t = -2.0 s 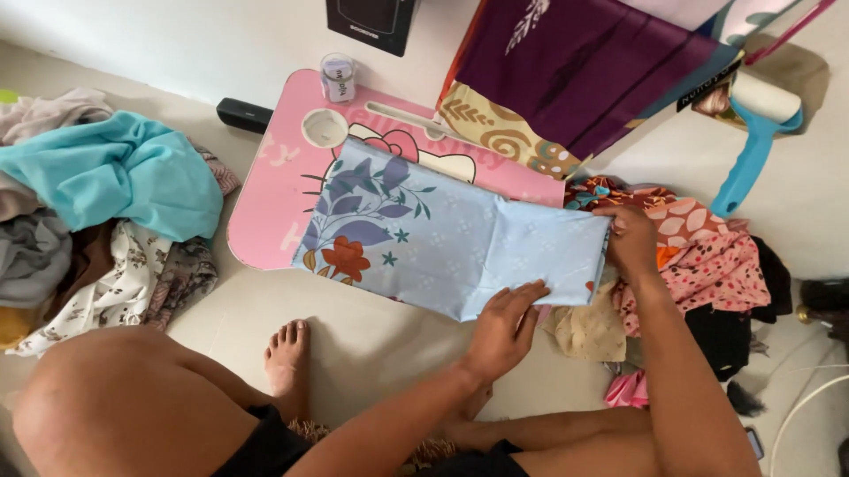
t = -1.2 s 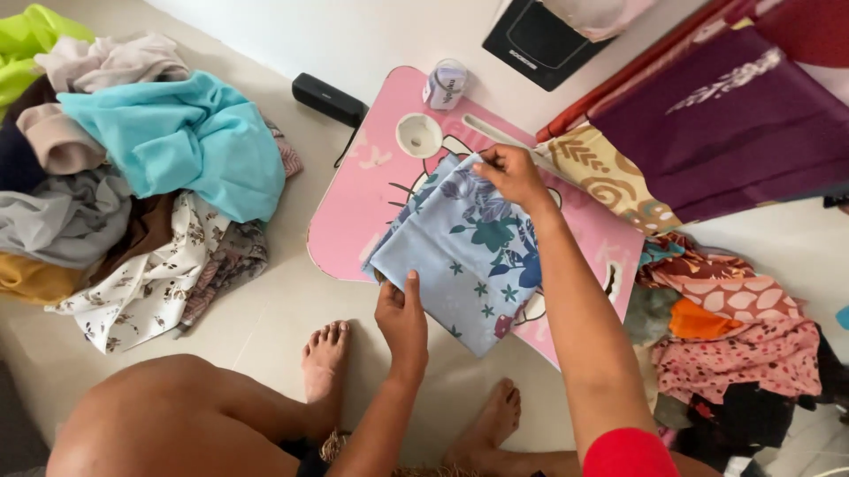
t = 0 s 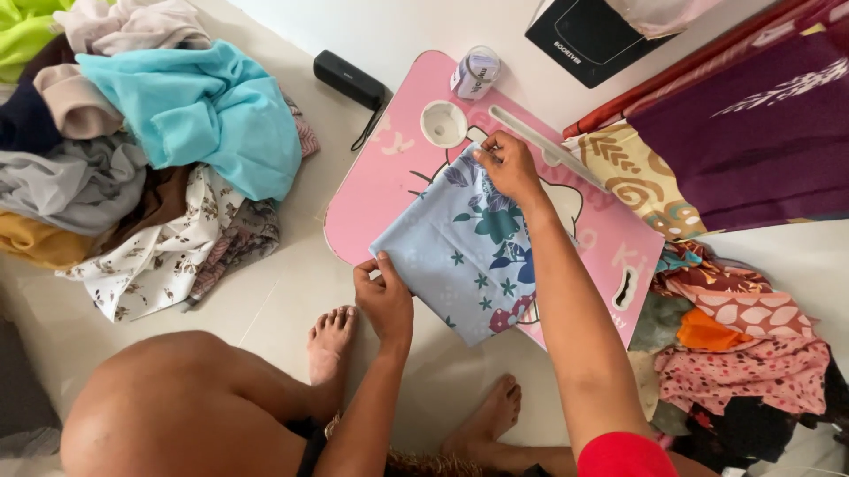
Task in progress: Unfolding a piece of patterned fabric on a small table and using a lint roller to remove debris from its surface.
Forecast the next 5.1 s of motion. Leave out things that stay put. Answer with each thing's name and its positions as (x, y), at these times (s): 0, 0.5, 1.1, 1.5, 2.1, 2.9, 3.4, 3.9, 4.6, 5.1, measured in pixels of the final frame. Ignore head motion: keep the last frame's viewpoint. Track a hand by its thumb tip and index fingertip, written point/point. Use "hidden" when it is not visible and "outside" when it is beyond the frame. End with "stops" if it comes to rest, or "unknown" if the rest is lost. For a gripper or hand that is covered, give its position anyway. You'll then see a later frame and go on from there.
light blue floral fabric: (464, 245) (466, 248) (479, 259) (577, 293) (629, 386) (546, 247) (542, 241) (553, 264) stops
left hand: (380, 255)/(387, 263) (384, 260)/(371, 273) (403, 272)/(391, 276) (503, 300)/(490, 274) (548, 302)/(543, 281) (441, 264)/(446, 258) (452, 274)/(454, 272) (495, 348)/(503, 343) (479, 223)/(476, 199) (466, 213)/(485, 201)
right hand: (475, 156)/(483, 151) (466, 160)/(483, 145) (505, 179)/(521, 168) (691, 281)/(711, 249) (783, 416)/(810, 400) (583, 355)/(578, 346) (519, 320)/(541, 278) (535, 267)/(563, 252) (523, 274)/(555, 258) (520, 273)/(554, 256)

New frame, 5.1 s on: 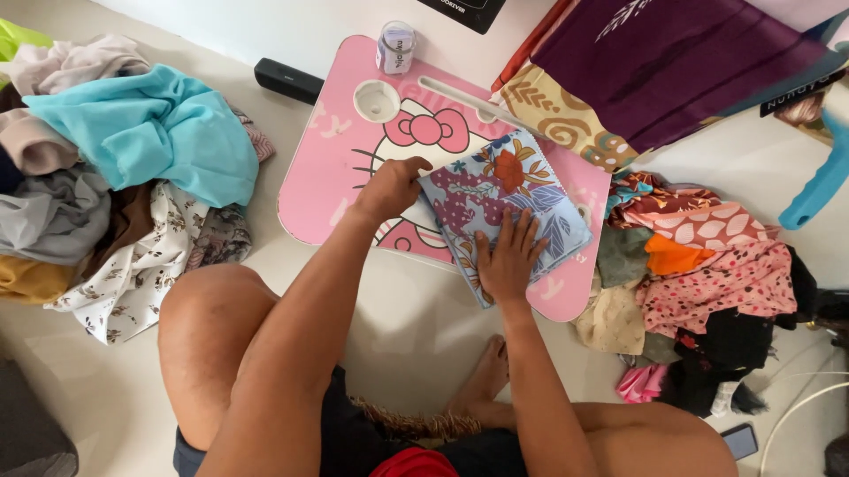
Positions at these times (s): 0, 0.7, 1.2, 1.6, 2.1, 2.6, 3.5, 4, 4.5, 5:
light blue floral fabric: (504, 212) (493, 204) (493, 201) (493, 207) (481, 204) (484, 208) (488, 206) (484, 202) (494, 203) (490, 215)
blue-handled lint roller: (829, 175) (829, 175) (829, 175) (829, 175) (829, 175) (829, 175) (829, 175) (829, 175) (829, 175) outside
left hand: (412, 185)/(428, 170) (408, 190)/(411, 179) (462, 215)/(452, 171) (447, 185)/(448, 147) (453, 192)/(444, 147) (452, 197)/(445, 149) (463, 219)/(464, 173) (456, 217)/(453, 170) (472, 248)/(470, 201) (436, 324)/(455, 268)
right hand: (478, 231)/(507, 209) (471, 227)/(506, 200) (489, 223)/(523, 197) (456, 172)/(468, 144) (486, 173)/(509, 149) (483, 169)/(506, 145) (490, 226)/(525, 209) (589, 280)/(616, 264) outside outside

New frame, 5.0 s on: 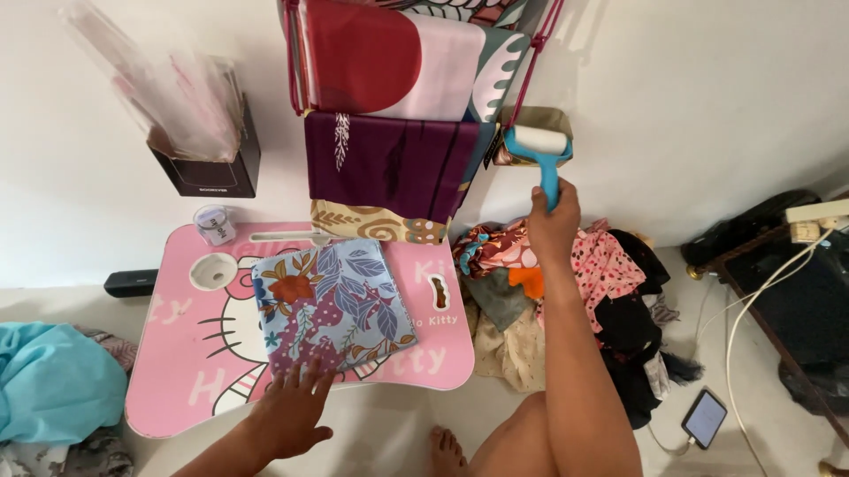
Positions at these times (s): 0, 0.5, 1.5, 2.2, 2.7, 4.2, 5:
light blue floral fabric: (334, 307) (319, 300) (307, 296) (286, 300) (296, 311) stops
blue-handled lint roller: (545, 162) (464, 218) (267, 262) (316, 366) (386, 313) (386, 334) (376, 309)
left hand: (330, 429)/(325, 368) (316, 398)/(315, 359) (311, 388)/(315, 373) (319, 457)/(316, 433) (314, 383)/(292, 346) (325, 367)/(305, 334) (318, 370)/(303, 325)
right hand: (540, 191)/(548, 182) (465, 263)/(464, 221) (257, 284)/(256, 266) (314, 395)/(309, 364) (380, 343)/(380, 316) (387, 359)/(377, 335) (377, 333)/(369, 308)

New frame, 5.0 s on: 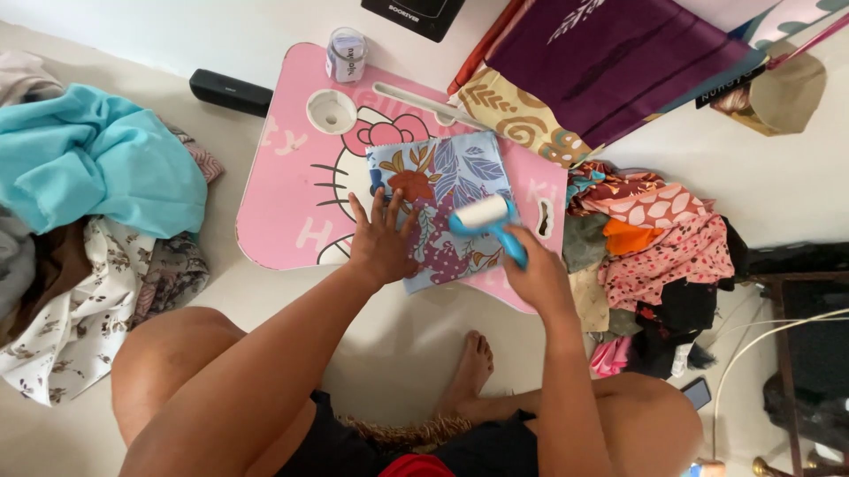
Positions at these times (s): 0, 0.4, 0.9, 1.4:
blue-handled lint roller: (494, 227) (502, 234) (468, 149) (529, 258)
right hand: (505, 259)/(502, 228) (517, 263)/(513, 232) (483, 181)/(480, 154) (553, 286)/(548, 254)

